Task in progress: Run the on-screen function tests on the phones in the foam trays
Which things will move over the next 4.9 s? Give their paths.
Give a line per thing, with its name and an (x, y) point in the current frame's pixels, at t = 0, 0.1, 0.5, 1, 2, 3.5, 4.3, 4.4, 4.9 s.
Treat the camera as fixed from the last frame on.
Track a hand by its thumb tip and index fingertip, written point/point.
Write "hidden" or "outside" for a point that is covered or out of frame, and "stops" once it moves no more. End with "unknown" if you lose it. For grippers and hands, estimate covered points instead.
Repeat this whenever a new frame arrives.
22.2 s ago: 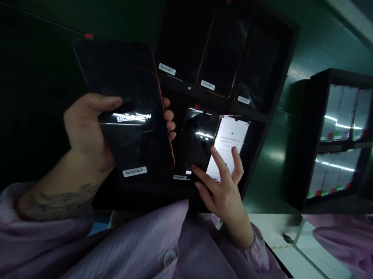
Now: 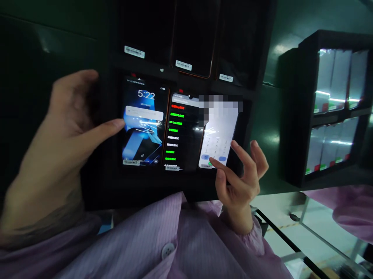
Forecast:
right hand: (218, 166)/(207, 160) (215, 167)/(204, 160) (182, 167)/(172, 157) (143, 169)/(135, 161) (137, 164)/(132, 163) (147, 146)/(141, 137) (147, 147)/(141, 136) (153, 144)/(147, 136) (145, 148)/(138, 134)

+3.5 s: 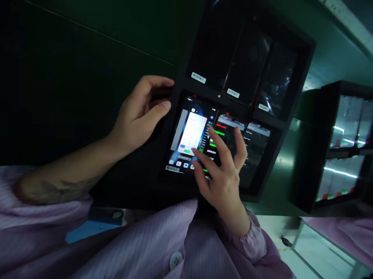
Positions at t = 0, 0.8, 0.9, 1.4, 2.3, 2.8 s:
left hand: (171, 108)/(172, 83) (172, 107)/(172, 82) (173, 107)/(173, 83) (172, 108)/(172, 84) (172, 107)/(173, 84) (193, 111)/(179, 72)
right hand: (195, 160)/(192, 151) (195, 160)/(191, 150) (202, 159)/(198, 151) (193, 161)/(190, 148) (216, 163)/(213, 148) (280, 151)/(285, 133)

